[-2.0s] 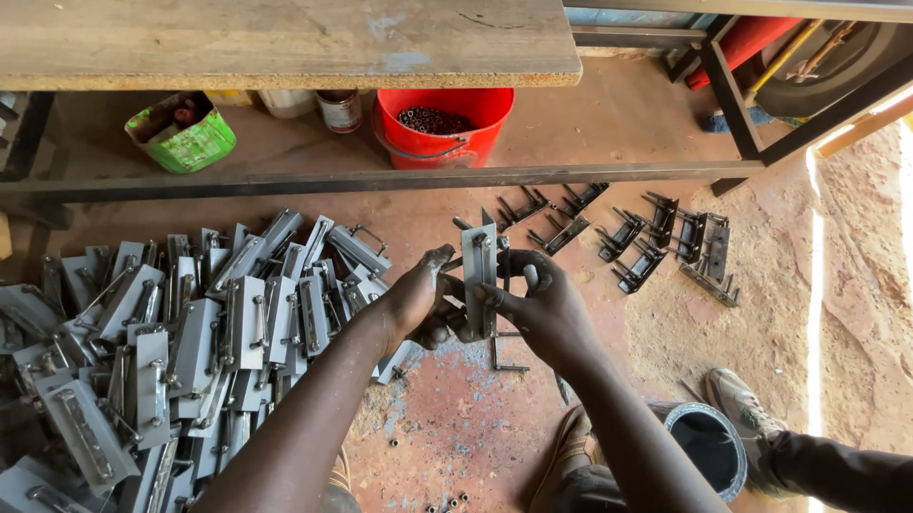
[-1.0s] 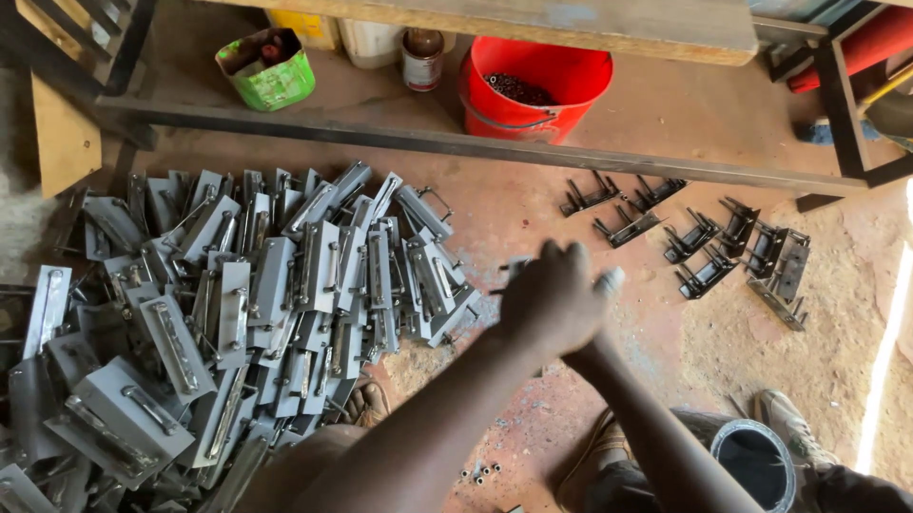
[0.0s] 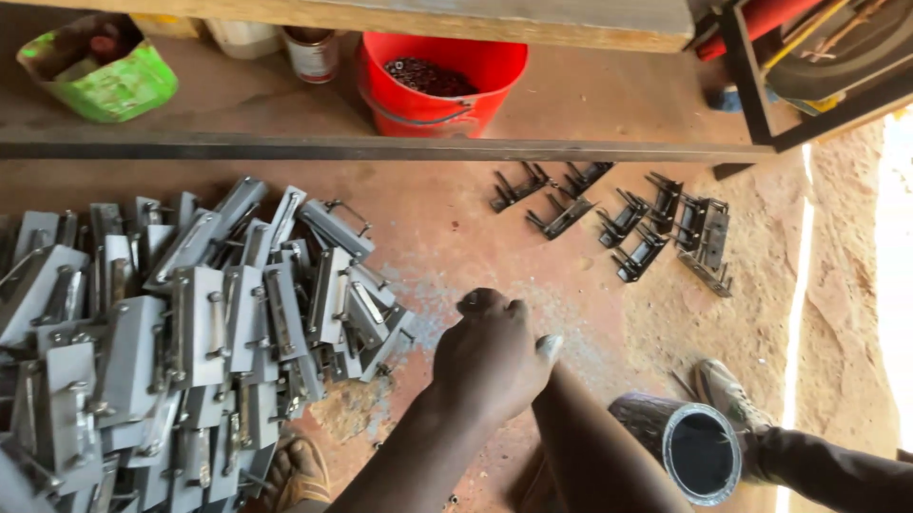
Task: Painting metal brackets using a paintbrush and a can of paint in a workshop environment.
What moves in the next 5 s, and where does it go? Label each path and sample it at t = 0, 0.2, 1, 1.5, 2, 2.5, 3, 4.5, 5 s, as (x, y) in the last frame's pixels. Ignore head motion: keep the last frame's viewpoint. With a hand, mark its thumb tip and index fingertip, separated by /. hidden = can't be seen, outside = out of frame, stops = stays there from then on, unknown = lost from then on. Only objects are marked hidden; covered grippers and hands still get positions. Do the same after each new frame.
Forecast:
steel angle bracket with holes: (568, 217) (568, 217) (577, 215) (565, 228) (449, 311) (472, 421) (610, 439) (592, 333) (624, 359)
dark square U-bolt: (559, 205) (559, 205) (572, 205) (559, 215) (436, 310) (431, 471) stops
dark square U-bolt: (542, 224) (542, 224) (543, 227) (525, 242) (423, 342) (460, 434) (558, 380) (495, 482) (495, 482)
left hand: (555, 340)/(518, 318) (549, 390)/(523, 367) (486, 383)/(459, 370) (479, 389)/(451, 380) (516, 424)/(484, 406) (490, 414)/(465, 396) (567, 414)/(539, 388) (540, 356)/(523, 334) (574, 361)/(563, 347)
right hand: (478, 316)/(470, 302) (533, 308)/(530, 310) (546, 235)/(571, 231) (532, 253)/(534, 247) (454, 353)/(452, 350) (479, 416)/(495, 412) (590, 416)/(602, 413) (577, 360)/(584, 343) (583, 360)/(582, 373)

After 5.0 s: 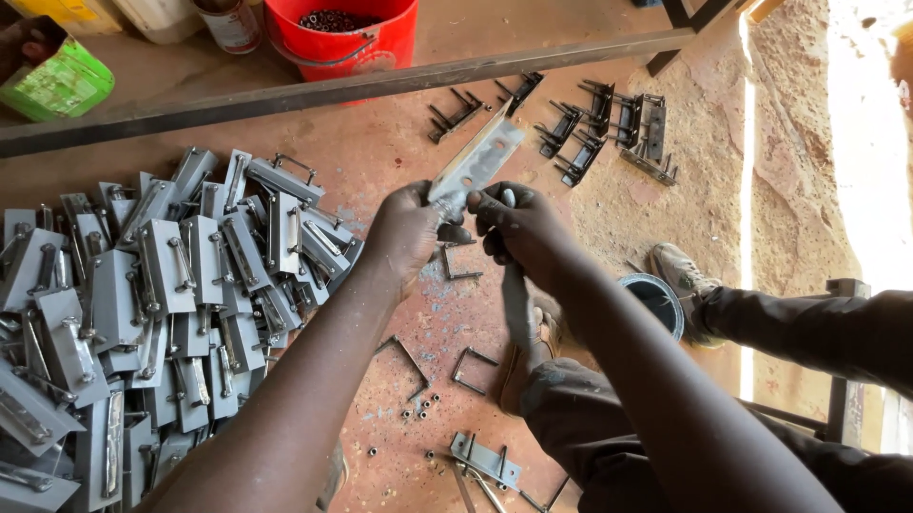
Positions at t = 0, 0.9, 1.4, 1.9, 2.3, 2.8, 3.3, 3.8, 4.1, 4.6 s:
grey paintbrush: (515, 285) (649, 305) (633, 305) (653, 317) (686, 264) (569, 97) (477, 143) (473, 143) (491, 135) (528, 141)
steel angle bracket with holes: (475, 164) (486, 199) (487, 207) (469, 225) (464, 191) (424, 193) (396, 168) (438, 181) (419, 173) (400, 168)
left hand: (459, 195)/(457, 194) (450, 202)/(447, 206) (461, 210)/(459, 220) (437, 218)/(440, 220) (422, 196)/(425, 198) (376, 201)/(385, 208) (356, 186)/(348, 179) (399, 186)/(405, 180) (374, 185)/(384, 179) (346, 179)/(354, 170)
right hand: (471, 197)/(477, 212) (638, 304)/(642, 304) (625, 304)/(626, 297) (668, 311)/(668, 319) (736, 270)/(702, 274) (635, 105)/(613, 125) (511, 134)/(509, 128) (501, 134)/(497, 131) (510, 124)/(509, 123) (545, 126)/(547, 128)

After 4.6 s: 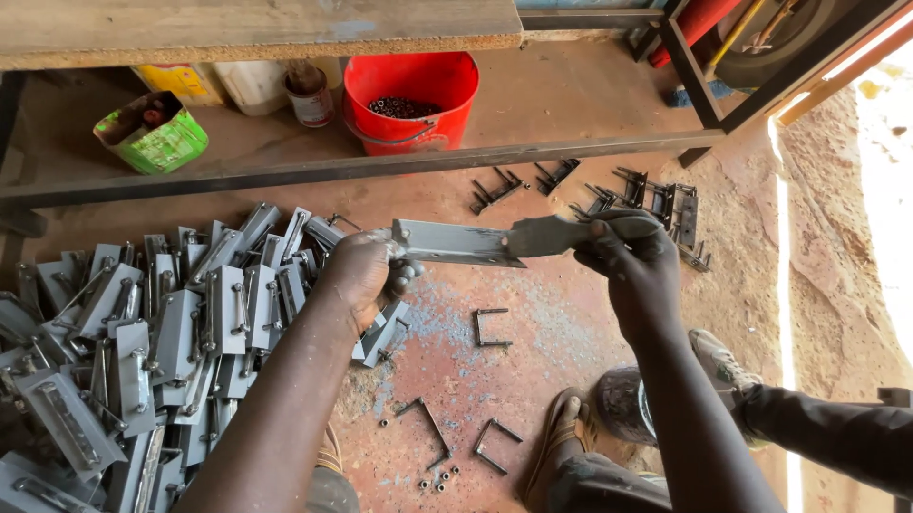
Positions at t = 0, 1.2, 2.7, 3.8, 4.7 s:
grey paintbrush: (578, 234) (593, 227) (526, 254) (526, 259) (578, 241)
steel angle bracket with holes: (454, 244) (453, 254) (474, 253) (474, 260) (459, 237)
left hand: (405, 251)/(412, 242) (398, 253)/(405, 240) (422, 270)/(437, 272) (425, 267)/(435, 268) (406, 253)/(415, 251)
right hand: (595, 223)/(596, 224) (611, 211)/(612, 220) (549, 220)/(552, 231) (535, 252)/(532, 248) (591, 216)/(596, 224)

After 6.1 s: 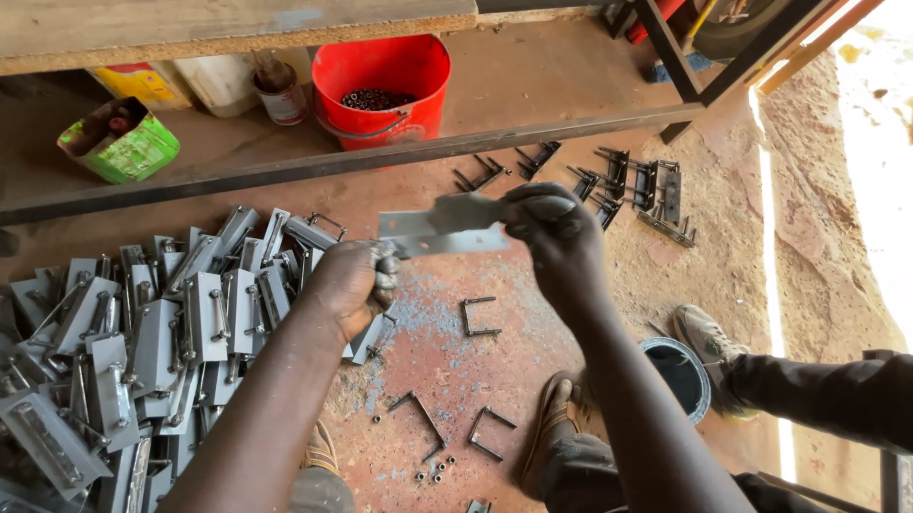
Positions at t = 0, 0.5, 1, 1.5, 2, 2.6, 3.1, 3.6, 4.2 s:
grey paintbrush: (496, 212) (497, 206) (559, 210) (578, 218) (495, 210) (496, 241) (452, 271) (461, 271) (528, 238)
steel angle bracket with holes: (441, 234) (440, 234) (432, 224) (438, 224) (474, 244) (444, 236) (440, 256) (457, 300) (425, 271)
left hand: (390, 252)/(397, 254) (390, 252)/(386, 254) (381, 244)/(381, 248) (386, 236)/(388, 246) (420, 257)/(419, 261) (412, 253)/(412, 264) (442, 275)/(440, 286) (439, 279)/(435, 287) (386, 261)/(392, 255)
right hand: (509, 211)/(512, 199) (536, 189)/(535, 192) (593, 180)/(596, 190) (604, 188)/(609, 194) (518, 200)/(521, 199) (483, 238)/(489, 229) (449, 265)/(454, 267) (455, 279)/(457, 279) (540, 202)/(532, 228)

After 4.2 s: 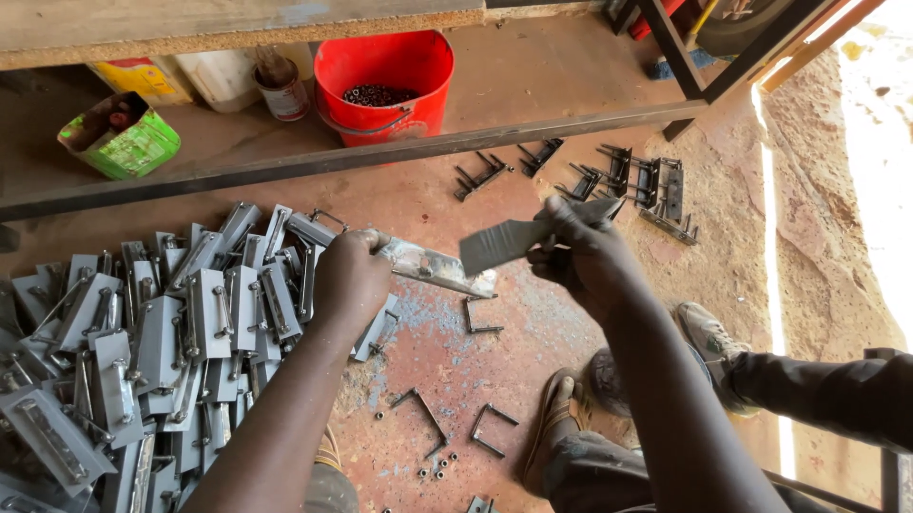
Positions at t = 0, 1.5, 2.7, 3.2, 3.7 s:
grey paintbrush: (535, 234) (692, 319) (715, 352) (585, 216) (548, 220)
steel angle bracket with holes: (431, 266) (511, 286) (517, 280) (493, 262) (477, 248)
left hand: (392, 256)/(398, 250) (467, 294)/(469, 289) (469, 280)/(466, 274) (429, 257)/(442, 244) (421, 242)/(430, 234)
right hand: (548, 198)/(539, 224) (703, 304)/(700, 313) (765, 353)/(742, 360) (617, 208)/(616, 206) (560, 208)/(562, 207)

